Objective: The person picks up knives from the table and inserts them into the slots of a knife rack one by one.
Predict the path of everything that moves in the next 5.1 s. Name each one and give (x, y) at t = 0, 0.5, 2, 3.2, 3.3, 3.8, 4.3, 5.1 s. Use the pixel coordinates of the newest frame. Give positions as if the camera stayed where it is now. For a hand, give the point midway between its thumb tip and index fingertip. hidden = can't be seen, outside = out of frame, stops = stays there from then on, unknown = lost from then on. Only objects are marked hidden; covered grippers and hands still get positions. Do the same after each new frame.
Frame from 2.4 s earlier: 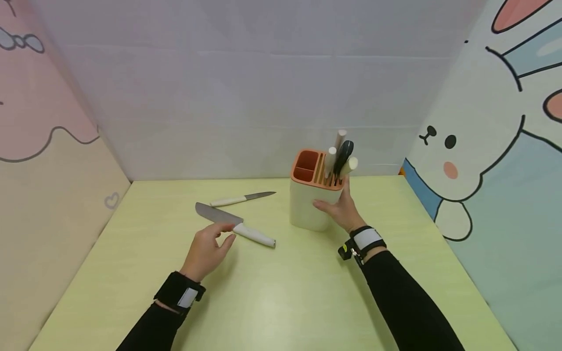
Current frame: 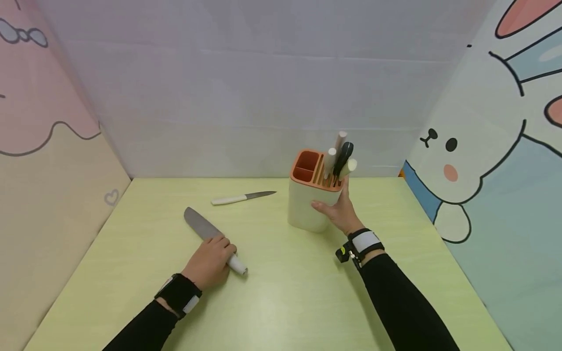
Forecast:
large kitchen knife with white handle: (215, 237) (206, 232) (148, 224) (140, 234) (143, 233) (136, 225) (143, 193) (224, 135)
left hand: (229, 258) (218, 249) (136, 225) (110, 238) (115, 238) (103, 231) (106, 195) (190, 128)

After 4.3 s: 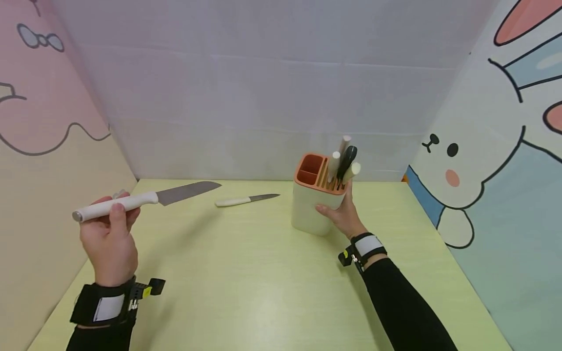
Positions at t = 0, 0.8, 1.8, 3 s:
large kitchen knife with white handle: (151, 198) (228, 143) (307, 120) (323, 131)
left hand: (116, 201) (195, 137) (300, 104) (327, 117)

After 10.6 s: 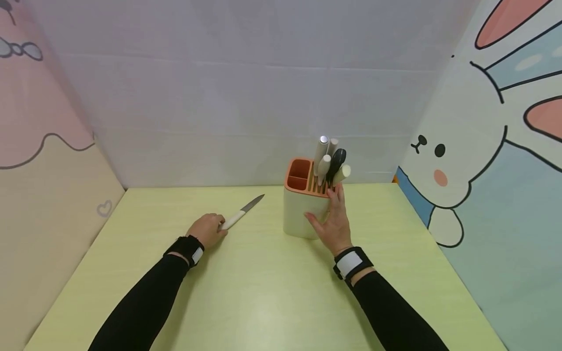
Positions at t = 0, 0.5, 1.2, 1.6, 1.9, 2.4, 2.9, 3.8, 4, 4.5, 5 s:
small paring knife with white handle: (240, 214) (240, 225) (236, 227) (236, 228) (237, 228) (239, 230) (241, 234) (228, 222) (221, 209) (224, 192) (269, 179)
left hand: (225, 229) (225, 242) (221, 240) (220, 239) (224, 238) (229, 242) (235, 248) (222, 225) (212, 213) (212, 189) (252, 175)

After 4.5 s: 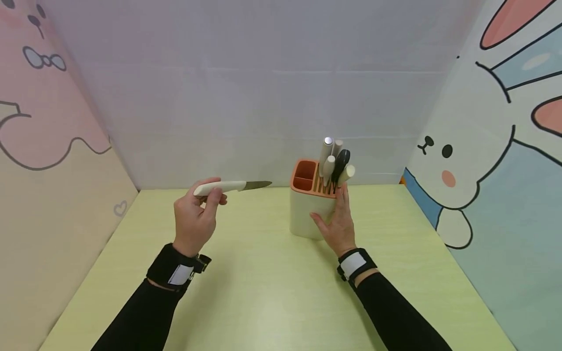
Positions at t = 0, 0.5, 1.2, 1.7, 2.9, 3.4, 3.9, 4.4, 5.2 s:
small paring knife with white handle: (234, 186) (277, 173) (302, 179) (314, 178) (319, 181) (316, 182) (316, 184) (316, 186) (317, 198)
left hand: (220, 186) (260, 171) (291, 171) (316, 171) (322, 177) (319, 177) (314, 182) (297, 196) (317, 208)

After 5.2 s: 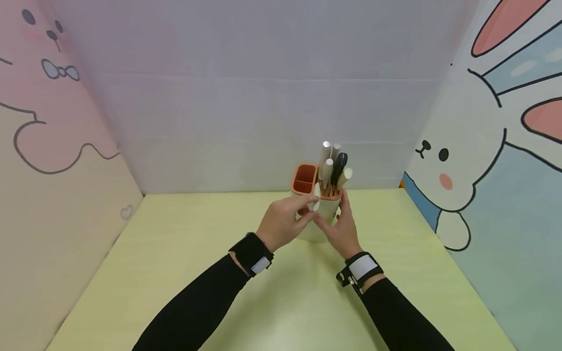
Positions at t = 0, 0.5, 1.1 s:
small paring knife with white handle: (316, 198) (317, 184) (319, 176)
left hand: (316, 208) (317, 179) (318, 169)

